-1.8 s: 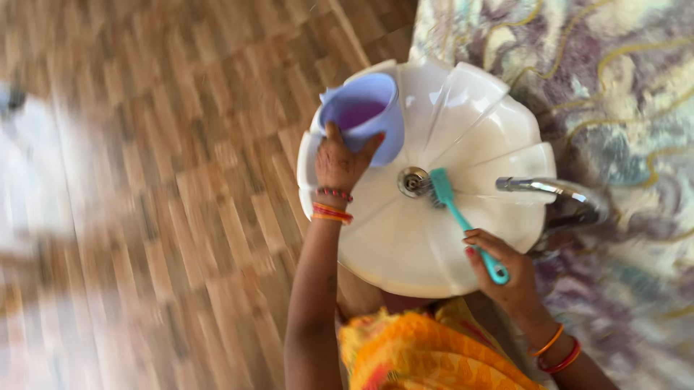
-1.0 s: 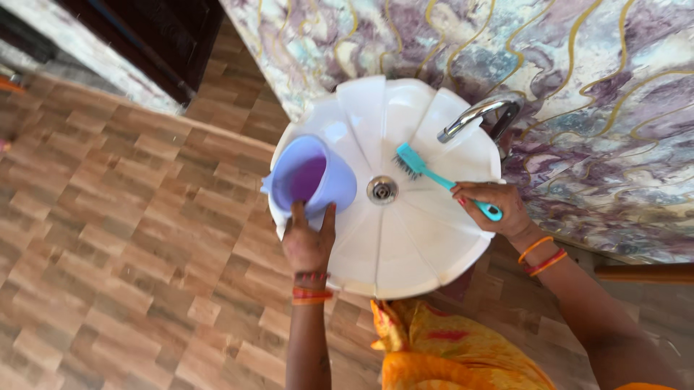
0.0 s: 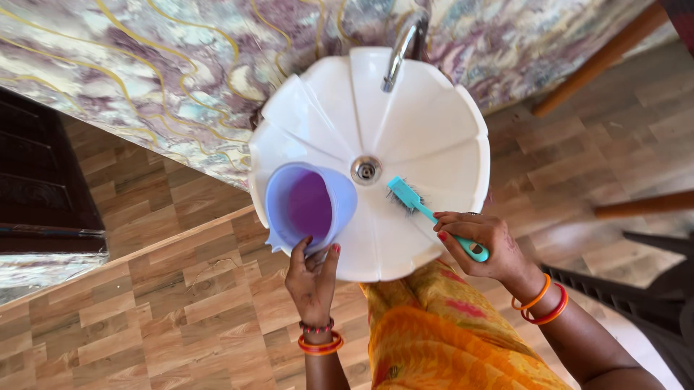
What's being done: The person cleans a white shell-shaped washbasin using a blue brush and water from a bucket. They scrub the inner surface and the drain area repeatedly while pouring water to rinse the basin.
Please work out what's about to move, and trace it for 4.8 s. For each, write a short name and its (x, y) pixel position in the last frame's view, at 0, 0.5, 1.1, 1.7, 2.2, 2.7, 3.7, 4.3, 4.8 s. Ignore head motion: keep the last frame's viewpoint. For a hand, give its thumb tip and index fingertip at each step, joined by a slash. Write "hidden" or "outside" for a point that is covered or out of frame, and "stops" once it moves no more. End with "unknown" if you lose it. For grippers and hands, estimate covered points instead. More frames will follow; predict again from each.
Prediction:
lavender plastic mug: (309, 207) (324, 217) (322, 217) (319, 216) (311, 239) stops
turquoise scrub brush: (434, 218) (420, 201) (431, 210) (431, 210) (434, 210) (435, 214) (447, 232) (451, 244) (426, 271)
left hand: (335, 249)/(314, 236) (339, 258)/(325, 245) (335, 258)/(308, 239) (327, 267)/(301, 244) (304, 277)/(291, 265) (301, 287)/(289, 275) (281, 316)/(269, 303) (236, 192)/(230, 215) (233, 165)/(229, 176)
right hand: (445, 235)/(443, 234) (427, 217)/(426, 212) (440, 235)/(438, 228) (439, 237)/(437, 229) (443, 234)/(440, 228) (443, 236)/(440, 231) (456, 250)/(455, 249) (465, 271)/(461, 269) (443, 304)/(437, 297)

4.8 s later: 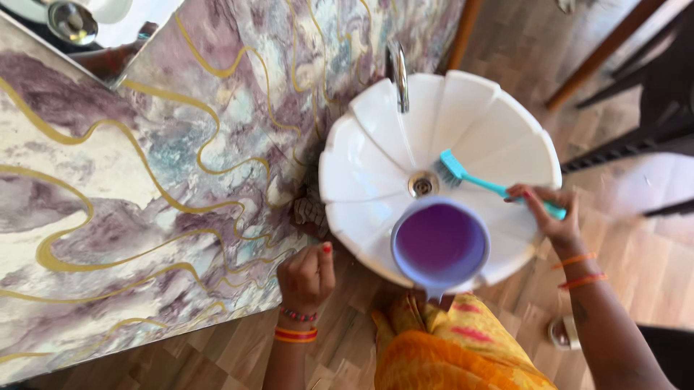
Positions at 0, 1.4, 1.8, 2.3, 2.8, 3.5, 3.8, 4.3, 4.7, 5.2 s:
lavender plastic mug: (439, 245) (475, 244) (445, 240) (386, 212) (376, 183) (370, 189) (375, 192) (393, 194) (409, 217) (404, 216)
turquoise scrub brush: (497, 187) (496, 195) (490, 201) (492, 202) (490, 203) (482, 202) (485, 199) (482, 197) (485, 199) (473, 215)
left hand: (325, 243)/(324, 258) (428, 246)/(428, 233) (407, 217)/(409, 210) (380, 176)/(386, 165) (370, 153)/(378, 144) (363, 157)/(366, 149) (358, 164)/(361, 154) (367, 169)/(369, 162) (375, 201)/(375, 194) (364, 213)/(357, 207)
right hand: (532, 191)/(522, 194) (522, 208)/(525, 199) (520, 214)/(525, 207) (522, 212)/(527, 207) (520, 212)/(525, 208) (511, 214)/(516, 211) (512, 211)/(516, 209) (510, 206)/(516, 205) (516, 210)/(520, 206) (490, 238)/(483, 225)

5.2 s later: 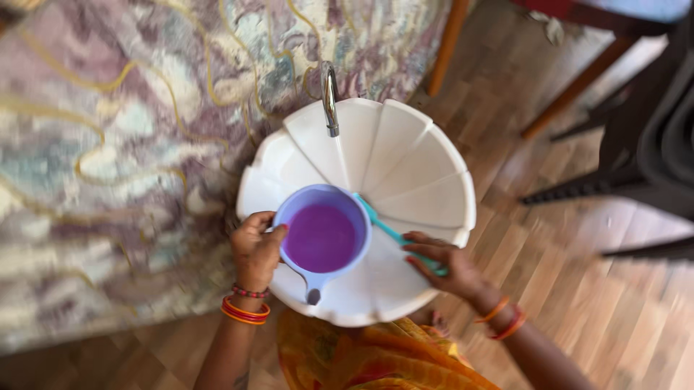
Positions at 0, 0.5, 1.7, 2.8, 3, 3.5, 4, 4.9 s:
lavender plastic mug: (322, 231) (333, 248) (355, 256) (366, 263) (361, 262) (359, 262) (353, 259) (357, 234)
turquoise scrub brush: (397, 236) (377, 203) (410, 217) (394, 196) (404, 201) (392, 197) (385, 188) (385, 190)
left hand: (284, 222)/(279, 213) (302, 266)/(294, 262) (326, 278)/(313, 272) (331, 275)/(320, 266) (325, 276)/(315, 269) (323, 273)/(315, 271) (320, 271)/(310, 270) (335, 244)/(326, 228)
right hand: (410, 262)/(405, 248) (398, 224)/(392, 217) (431, 224)/(423, 219) (415, 199)/(413, 201) (417, 199)/(422, 210) (409, 215)/(408, 214) (401, 199)/(399, 199) (397, 194)/(399, 199)

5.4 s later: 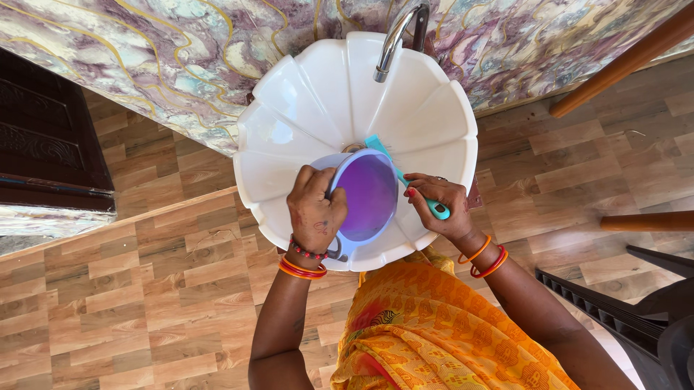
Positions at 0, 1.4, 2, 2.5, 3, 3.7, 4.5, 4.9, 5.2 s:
lavender plastic mug: (357, 197) (316, 171) (315, 167) (314, 164) (318, 164) stops
turquoise scrub brush: (404, 180) (380, 179) (393, 196) (397, 177) (397, 164) (408, 228) (392, 168) (393, 179) (404, 216)
left hand: (332, 187)/(336, 169) (280, 176)/(273, 159) (279, 174)/(272, 156) (280, 170)/(272, 152) (282, 170)/(275, 155) stops
right hand: (411, 192)/(409, 195) (381, 191)/(380, 187) (397, 212)/(397, 202) (403, 189)/(399, 186) (392, 191)/(395, 192) (409, 249)/(410, 247) (389, 199)/(389, 194) (392, 207)/(392, 204) (406, 242)/(408, 235)

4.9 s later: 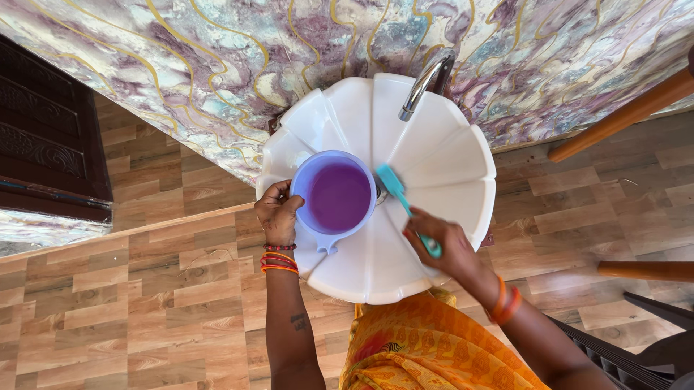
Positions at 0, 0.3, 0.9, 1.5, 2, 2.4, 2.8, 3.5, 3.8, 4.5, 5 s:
turquoise scrub brush: (408, 208) (418, 243) (424, 250) (425, 228) (437, 242) (425, 248) (413, 226) (422, 245) (425, 233) (426, 239) (425, 244)
right hand: (407, 233)/(407, 231) (421, 267)/(422, 260) (425, 275)/(427, 269) (421, 251)/(423, 244) (436, 260)/(438, 252) (428, 272)/(434, 274) (408, 254)/(416, 255) (454, 250)/(436, 267) (426, 250)/(424, 248) (431, 261)/(430, 264) (431, 266)/(432, 269)

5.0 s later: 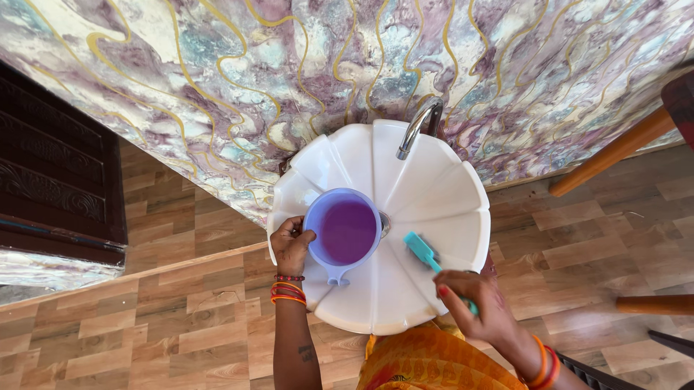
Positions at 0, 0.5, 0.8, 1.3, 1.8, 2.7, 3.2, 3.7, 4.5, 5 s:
turquoise scrub brush: (438, 270) (438, 270) (416, 254) (420, 254) (425, 252) (442, 270) (423, 278) (426, 267) (414, 249) (417, 244)
right hand: (445, 291)/(446, 295) (443, 290)/(443, 296) (423, 272)/(424, 283) (428, 271)/(425, 284) (427, 276)/(425, 280) (448, 295)/(446, 291) (421, 313)/(432, 312) (423, 303)/(430, 299) (412, 280)/(417, 280) (419, 271)/(416, 264)

